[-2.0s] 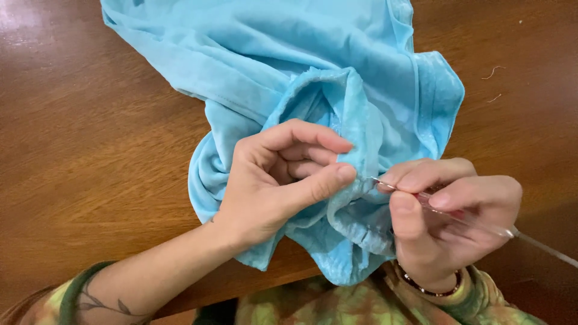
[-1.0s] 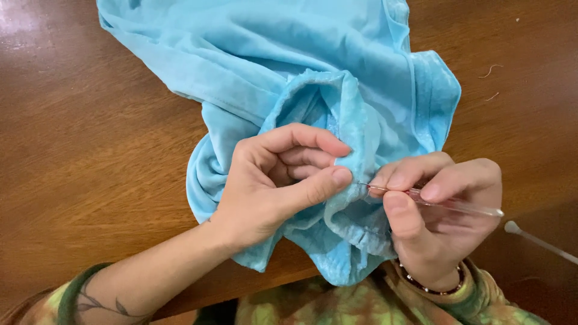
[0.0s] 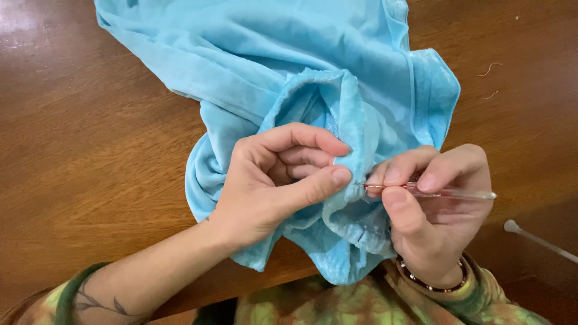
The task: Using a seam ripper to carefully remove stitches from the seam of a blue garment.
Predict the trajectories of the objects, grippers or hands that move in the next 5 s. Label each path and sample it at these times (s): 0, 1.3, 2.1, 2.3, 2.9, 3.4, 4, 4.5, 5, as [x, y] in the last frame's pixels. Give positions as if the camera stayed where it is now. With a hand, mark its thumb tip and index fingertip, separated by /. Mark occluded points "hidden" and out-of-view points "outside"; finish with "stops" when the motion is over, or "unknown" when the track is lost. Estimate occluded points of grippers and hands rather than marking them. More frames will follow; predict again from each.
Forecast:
red and clear seam ripper: [424, 190] [490, 233] [453, 226] [475, 231] [511, 229] [433, 179] [428, 198] [438, 189] [436, 183]
left hand: [344, 177]/[343, 153] [340, 171]/[339, 145] [352, 197]/[357, 169] [353, 194]/[355, 174] [347, 182]/[336, 158] [345, 183]/[346, 153] [340, 183]/[345, 128] [348, 191]/[352, 178] [348, 192]/[351, 169]
right hand: [390, 190]/[428, 184] [443, 209]/[439, 209] [394, 174]/[400, 172] [417, 176]/[420, 175] [487, 210]/[427, 182] [417, 180]/[451, 167] [420, 208]/[441, 182] [422, 194]/[456, 183] [424, 178]/[456, 177]

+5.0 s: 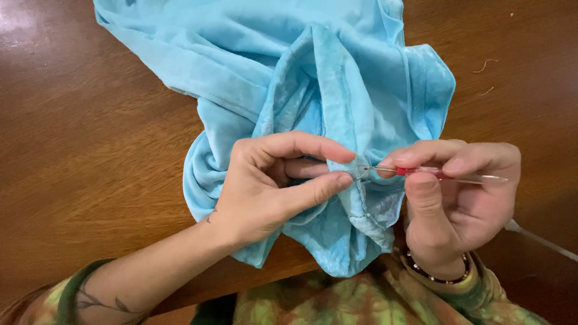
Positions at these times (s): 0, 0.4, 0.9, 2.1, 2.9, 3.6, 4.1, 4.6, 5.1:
red and clear seam ripper: [433, 173] [430, 173] [431, 172] [413, 161] [412, 163] [412, 162] [412, 170] [425, 171] [432, 171]
left hand: [346, 183]/[348, 161] [348, 184]/[348, 162] [347, 184]/[348, 163] [346, 183]/[349, 167] [345, 184]/[351, 167] [345, 184]/[350, 168] [346, 187]/[352, 170] [347, 185]/[355, 170] [345, 180]/[332, 166]
right hand: [420, 169]/[452, 167] [418, 168]/[446, 167] [419, 167]/[448, 165] [410, 162]/[427, 154] [409, 162]/[426, 152] [407, 163]/[423, 154] [404, 178]/[424, 168] [423, 179]/[441, 165] [415, 176]/[400, 168]

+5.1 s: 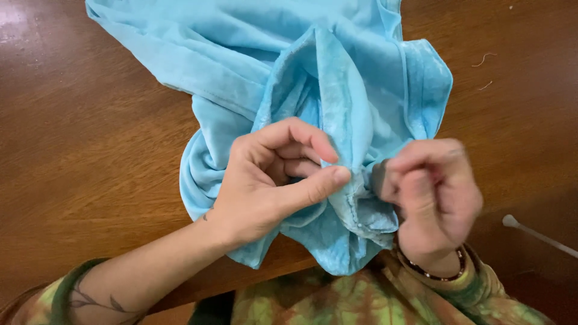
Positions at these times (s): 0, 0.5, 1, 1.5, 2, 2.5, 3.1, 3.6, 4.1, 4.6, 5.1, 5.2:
red and clear seam ripper: [432, 168] [430, 182] [440, 192] [476, 198] [444, 194] [444, 187] [442, 185] [437, 183] [428, 176] [411, 182] [493, 164] [488, 163]
left hand: [343, 177]/[330, 163] [347, 184]/[343, 167] [350, 197]/[354, 180] [346, 192]/[340, 185] [348, 197]/[342, 170] [348, 199]/[342, 172] [349, 197]/[344, 173] [347, 197]/[342, 173] [346, 198]/[342, 174] [348, 200]/[343, 176] [349, 196]/[345, 173] [350, 199]/[348, 173]
right hand: [414, 172]/[399, 165] [378, 171]/[384, 168] [394, 177]/[400, 172] [448, 197]/[406, 173] [431, 211]/[449, 185] [430, 200]/[452, 178] [427, 199]/[452, 173] [423, 195]/[446, 173] [418, 187]/[431, 168] [404, 201]/[413, 173] [469, 158]/[459, 162] [418, 171]/[409, 153]

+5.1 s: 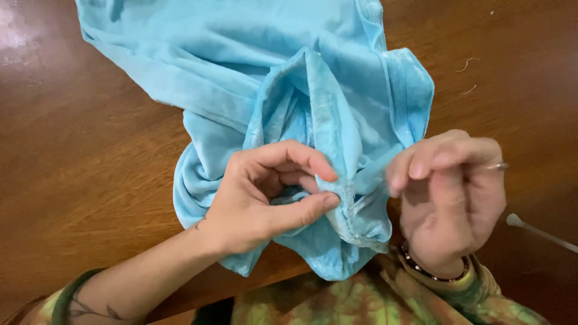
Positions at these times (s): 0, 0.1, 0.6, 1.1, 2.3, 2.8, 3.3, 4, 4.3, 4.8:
light blue velour garment: [291, 113] [290, 112] [290, 115] [287, 117] [288, 104] [277, 73] [274, 78] [292, 95] [293, 106] [291, 113]
red and clear seam ripper: [470, 168] [464, 167] [439, 160] [416, 188] [502, 123] [570, 65] [516, 66] outside [514, 166] [389, 187]
thin pale thread piece: hidden hidden [360, 184] [368, 186] [438, 116] [519, 40] [475, 64] [516, 32] stops
left hand: [334, 203]/[330, 180] [335, 205]/[332, 180] [336, 205]/[338, 179] [340, 217]/[346, 197] [341, 224]/[345, 215] [311, 188]/[315, 183] [314, 186]/[318, 182] [352, 183]/[337, 127] [357, 182]/[354, 155] [329, 158]/[316, 154]
right hand: [447, 162]/[438, 167] [399, 176]/[391, 158] [377, 179]/[374, 181] [379, 176]/[382, 179] [441, 99]/[447, 105] [523, 46]/[522, 45] [479, 63]/[483, 72] outside/[574, 46] outside/[506, 164] [348, 215]/[386, 223]

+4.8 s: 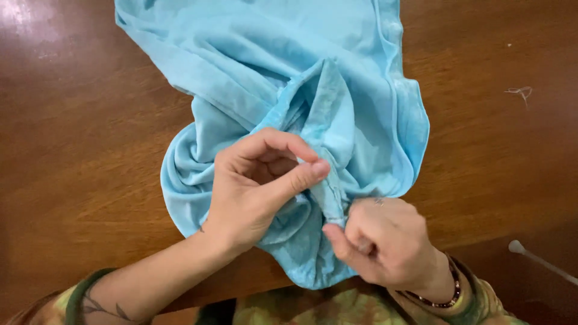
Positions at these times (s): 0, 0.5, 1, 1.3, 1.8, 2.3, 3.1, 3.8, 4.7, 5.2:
light blue velour garment: [298, 117] [297, 118] [300, 122] [300, 122] [302, 126] stops
red and clear seam ripper: [376, 212] [382, 216] [461, 220] [444, 206] [434, 197] [436, 201] [435, 200] [440, 204] [428, 205] [457, 222]
left hand: [324, 169]/[312, 162] [324, 160]/[321, 160] [349, 208]/[353, 165] [349, 207]/[349, 168] [351, 211]/[361, 166] [353, 214]/[363, 169] [352, 215]/[363, 169] [352, 216]/[364, 170] [351, 211]/[361, 164] [355, 216]/[355, 162]
right hand: [330, 230]/[364, 247] [337, 236]/[377, 252] [508, 244]/[459, 217] [417, 205]/[450, 198] [407, 201]/[444, 190] [406, 202]/[446, 192] [400, 200]/[443, 190] [404, 200]/[450, 196] [407, 211]/[423, 200] [437, 210]/[461, 209]

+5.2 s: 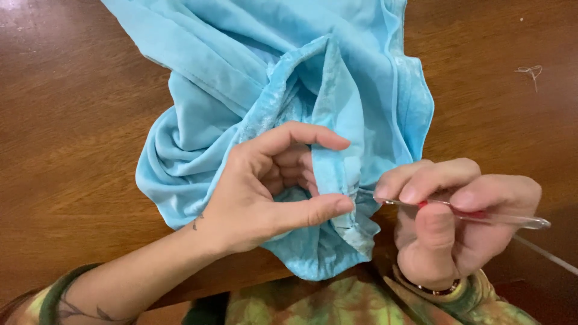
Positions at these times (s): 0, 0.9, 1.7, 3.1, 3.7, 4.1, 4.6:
red and clear seam ripper: [459, 212] [413, 200] [410, 201] [453, 226] [449, 217] [446, 214] [430, 190]
left hand: [349, 209]/[347, 150] [340, 202]/[320, 147] [357, 219]/[332, 152] [351, 222]/[363, 195] [351, 225]/[363, 198] stops
right hand: [438, 200]/[464, 198] [346, 208]/[376, 195] [367, 197]/[367, 204] [476, 258]/[475, 224] [451, 239]/[468, 204] [444, 233]/[463, 199] [442, 203]/[439, 178]

